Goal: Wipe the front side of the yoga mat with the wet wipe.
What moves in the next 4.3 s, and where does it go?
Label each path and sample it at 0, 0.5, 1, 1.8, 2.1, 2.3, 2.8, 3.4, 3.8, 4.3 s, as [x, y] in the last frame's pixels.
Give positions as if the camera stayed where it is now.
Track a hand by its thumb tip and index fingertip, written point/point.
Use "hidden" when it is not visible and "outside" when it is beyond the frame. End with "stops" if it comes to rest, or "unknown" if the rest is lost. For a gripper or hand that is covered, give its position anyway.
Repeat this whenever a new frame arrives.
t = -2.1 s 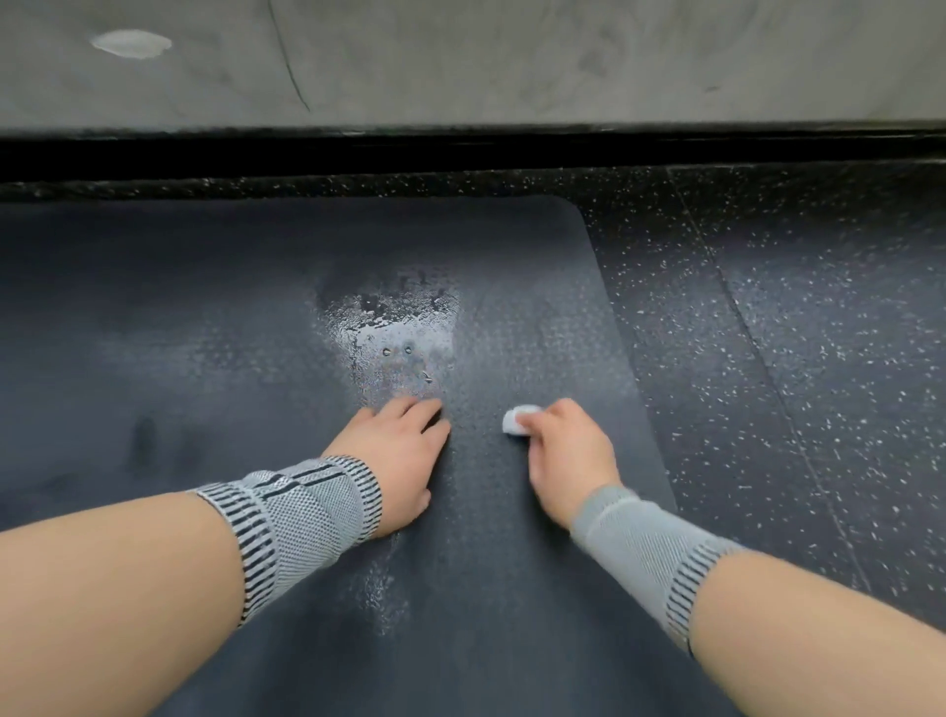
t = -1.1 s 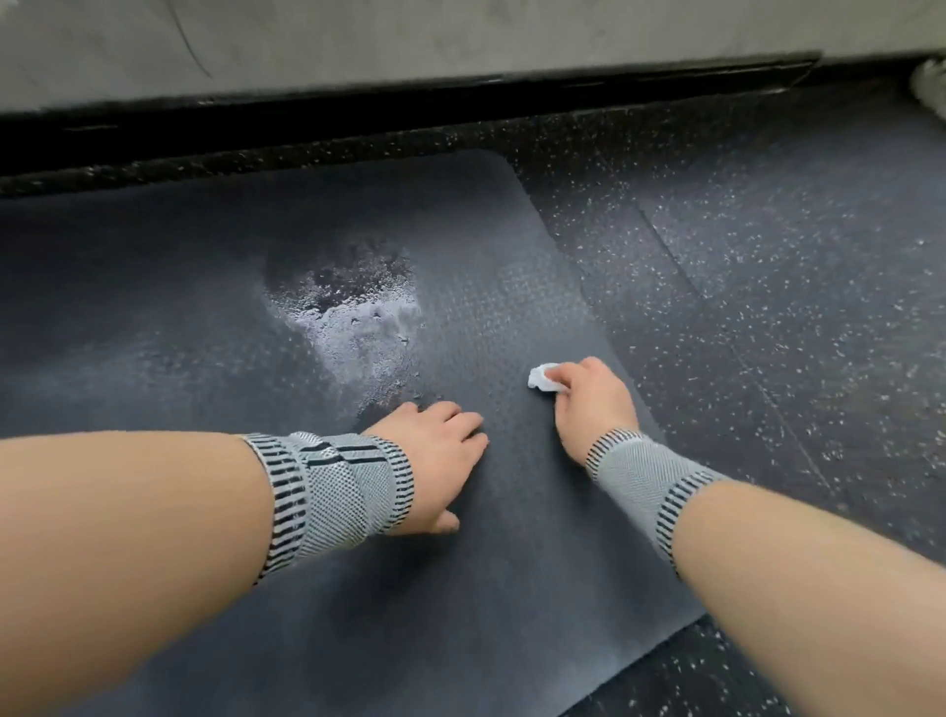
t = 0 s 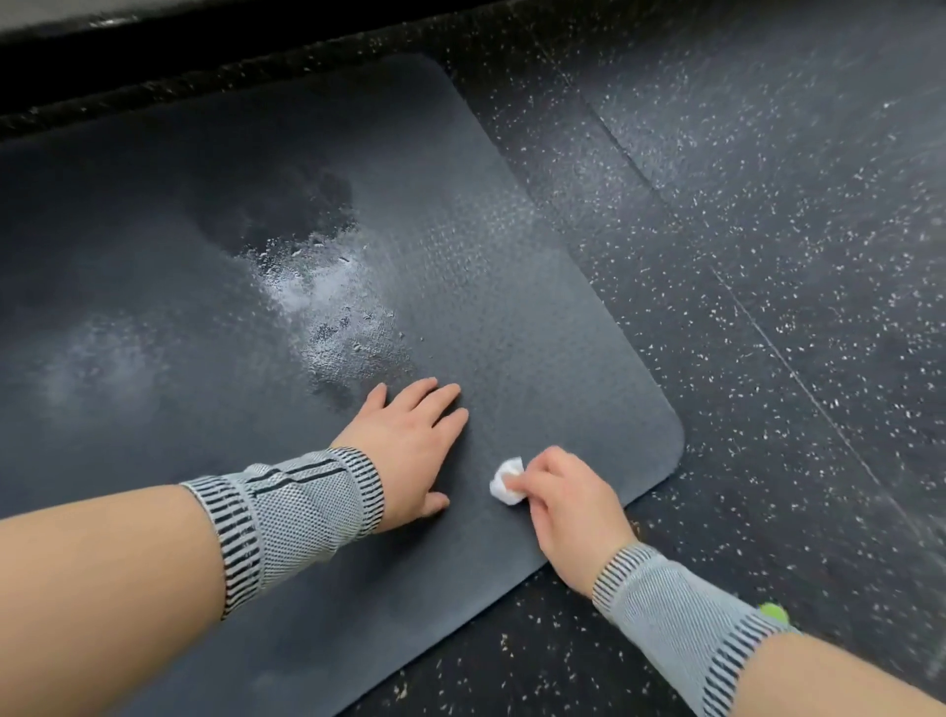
crumpled white wet wipe: [507, 482] [522, 527] [453, 542] [392, 559] [487, 420] [386, 501] [362, 494] [439, 359] [386, 388] [388, 343]
left hand: [453, 493]/[467, 397] [458, 523]/[489, 430] [404, 508]/[418, 408] [335, 483]/[329, 385] [319, 478]/[309, 381] [320, 478]/[310, 380] [310, 481]/[311, 382] [305, 476]/[311, 383] [303, 469]/[312, 382] [297, 438]/[316, 379]
right hand: [532, 504]/[507, 495] [551, 524]/[528, 503] [477, 560]/[450, 533] [412, 566]/[380, 536] [500, 437]/[485, 410] [402, 503]/[376, 483] [390, 486]/[356, 483] [454, 361]/[442, 352] [406, 380]/[400, 370] [406, 339]/[396, 329]

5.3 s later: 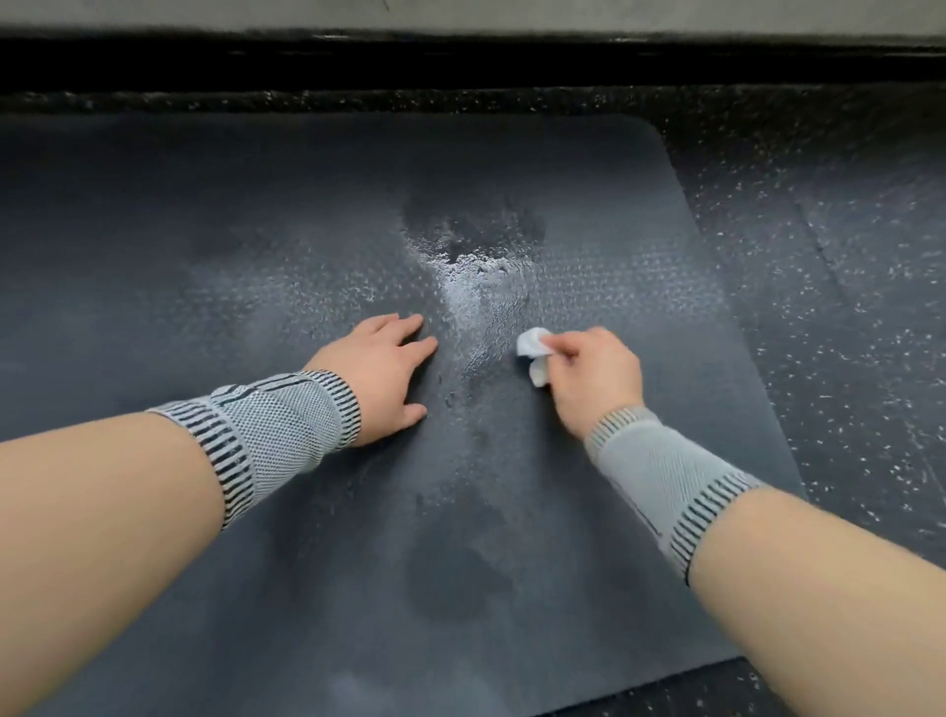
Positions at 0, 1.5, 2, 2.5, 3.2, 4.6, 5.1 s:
crumpled white wet wipe: [535, 352] [550, 255] [555, 225] [543, 205] [457, 247] [422, 179] [457, 113]
left hand: [430, 406]/[436, 327] [417, 326]/[418, 278] [418, 314]/[391, 230] [417, 315]/[392, 231] [405, 286]/[376, 184] stops
right hand: [551, 350]/[538, 340] [566, 259]/[557, 248] [571, 232]/[562, 224] [564, 212]/[551, 205] [466, 251]/[454, 253] [434, 176]/[423, 170] [458, 126]/[465, 124]

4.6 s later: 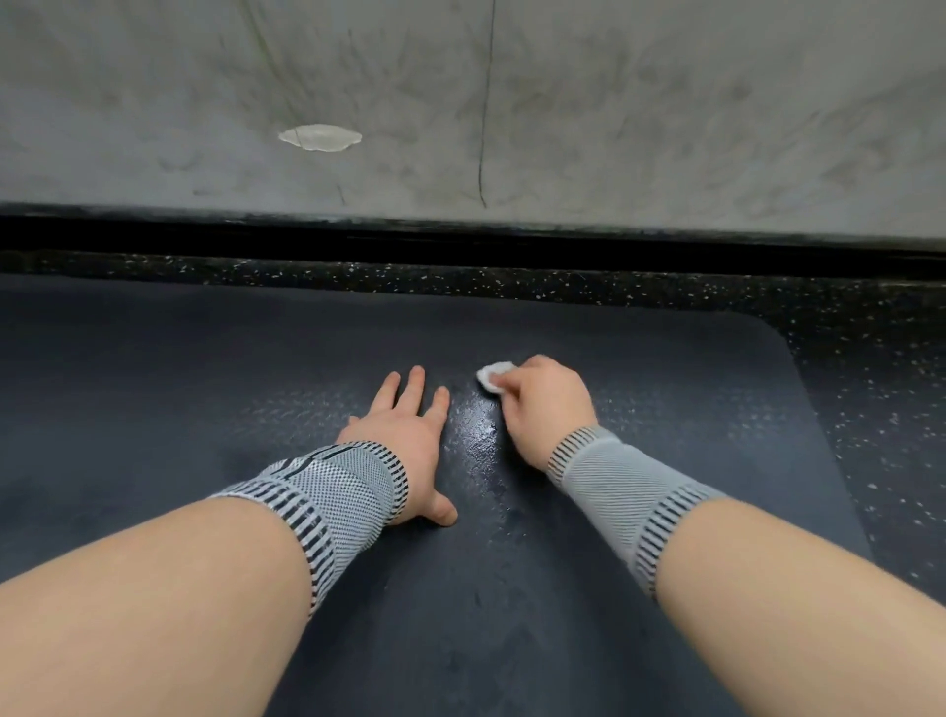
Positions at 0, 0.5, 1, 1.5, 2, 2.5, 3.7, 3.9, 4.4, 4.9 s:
crumpled white wet wipe: [495, 377] [544, 302] [499, 291] [520, 334] [510, 433] [528, 421] [472, 472] [530, 469] [567, 442] [527, 560]
left hand: [455, 516]/[445, 378] [455, 517]/[444, 379] [454, 516]/[444, 378] [454, 516]/[444, 378] [453, 517]/[443, 376] [453, 517]/[443, 376] [437, 513]/[416, 370] [435, 514]/[418, 372] [431, 609]/[412, 491] [411, 702]/[402, 519]
right hand: [510, 379]/[498, 364] [543, 318]/[551, 310] [513, 295]/[500, 280] [532, 326]/[518, 320] [529, 425]/[506, 420] [554, 430]/[531, 427] [488, 476]/[466, 465] [560, 472]/[531, 458] [589, 466]/[569, 433] [560, 558]/[523, 544]

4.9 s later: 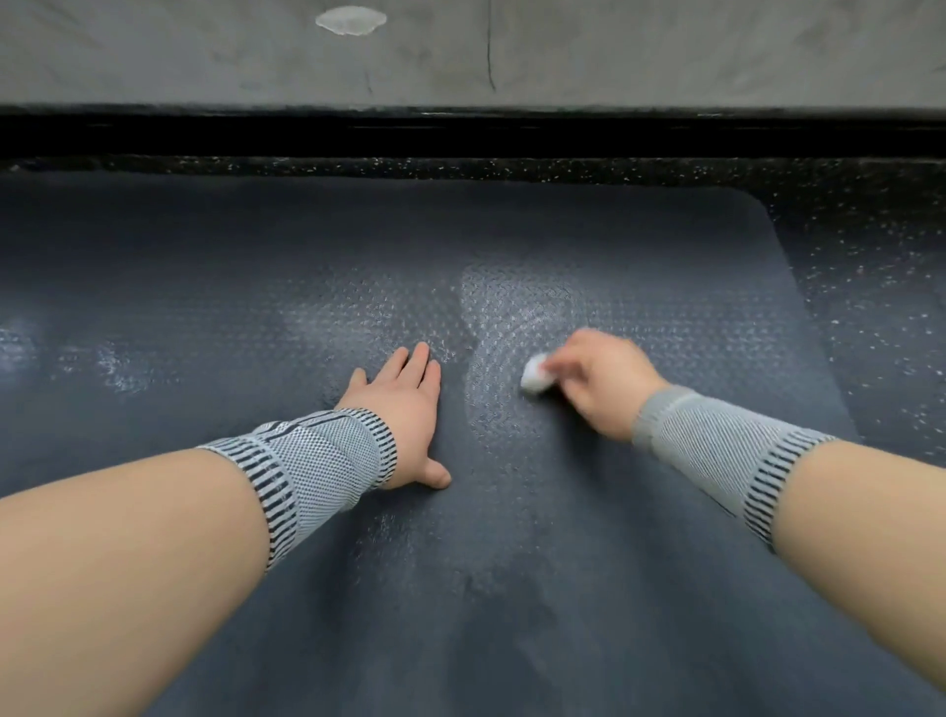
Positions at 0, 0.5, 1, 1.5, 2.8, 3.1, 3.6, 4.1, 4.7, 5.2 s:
crumpled white wet wipe: [538, 374] [540, 376] [569, 366] [608, 369] [478, 600] [540, 559] [467, 667] outside outside outside
left hand: [449, 477]/[433, 351] [446, 477]/[432, 351] [450, 473]/[432, 365] [428, 552]/[429, 456] [442, 579]/[456, 468] [440, 626]/[469, 512] [435, 676]/[479, 555] outside/[485, 603] outside/[464, 604] [340, 639]/[378, 516]
right hand: [565, 368]/[534, 365] [568, 375]/[537, 368] [593, 380]/[567, 360] [625, 390]/[605, 365] [512, 611]/[470, 592] [542, 596]/[530, 549] outside/[445, 686] outside outside outside

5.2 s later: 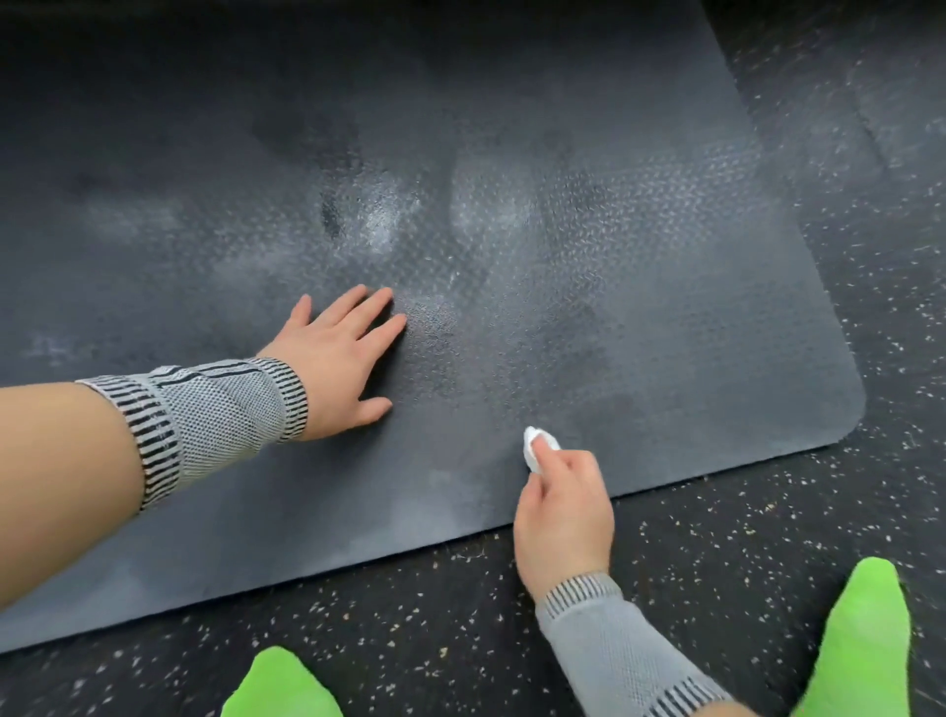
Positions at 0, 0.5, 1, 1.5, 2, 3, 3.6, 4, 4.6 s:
crumpled white wet wipe: [540, 448] [517, 404] [495, 377] [468, 362] [439, 360] [400, 335] [439, 239] [393, 264] [460, 131]
left hand: [394, 400]/[401, 303] [390, 389]/[399, 304] [377, 376]/[399, 304] [379, 379]/[402, 305] [368, 370]/[397, 301] [332, 297]/[370, 286] [348, 245]/[346, 195] [350, 242]/[347, 192] [338, 237]/[353, 194]
right hand: [528, 458]/[522, 444] [518, 428]/[507, 396] [500, 399]/[492, 377] [475, 378]/[465, 346] [446, 382]/[425, 349] [413, 361]/[386, 336] [456, 248]/[436, 232] [413, 261]/[392, 247] [474, 139]/[462, 122]

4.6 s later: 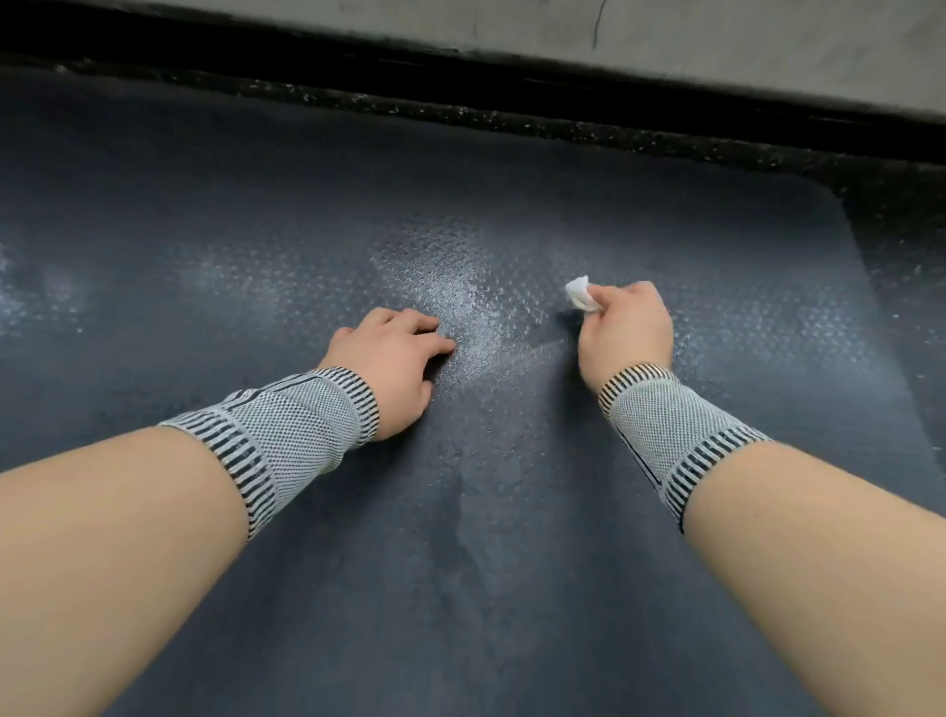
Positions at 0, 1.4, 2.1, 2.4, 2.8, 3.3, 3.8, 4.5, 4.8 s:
crumpled white wet wipe: [582, 294] [582, 207] [466, 276] [535, 187] [564, 158] [538, 143] [483, 138] [488, 279] [454, 276]
left hand: [432, 375]/[457, 331] [454, 299]/[430, 223] [451, 308]/[429, 225] stops
right hand: [597, 308]/[585, 284] [598, 218]/[583, 203] [480, 280]/[457, 273] [549, 199]/[542, 184] [570, 168]/[571, 165] [543, 156]/[546, 158] [490, 142]/[479, 131] [507, 274]/[489, 286] [474, 279]/[453, 271]

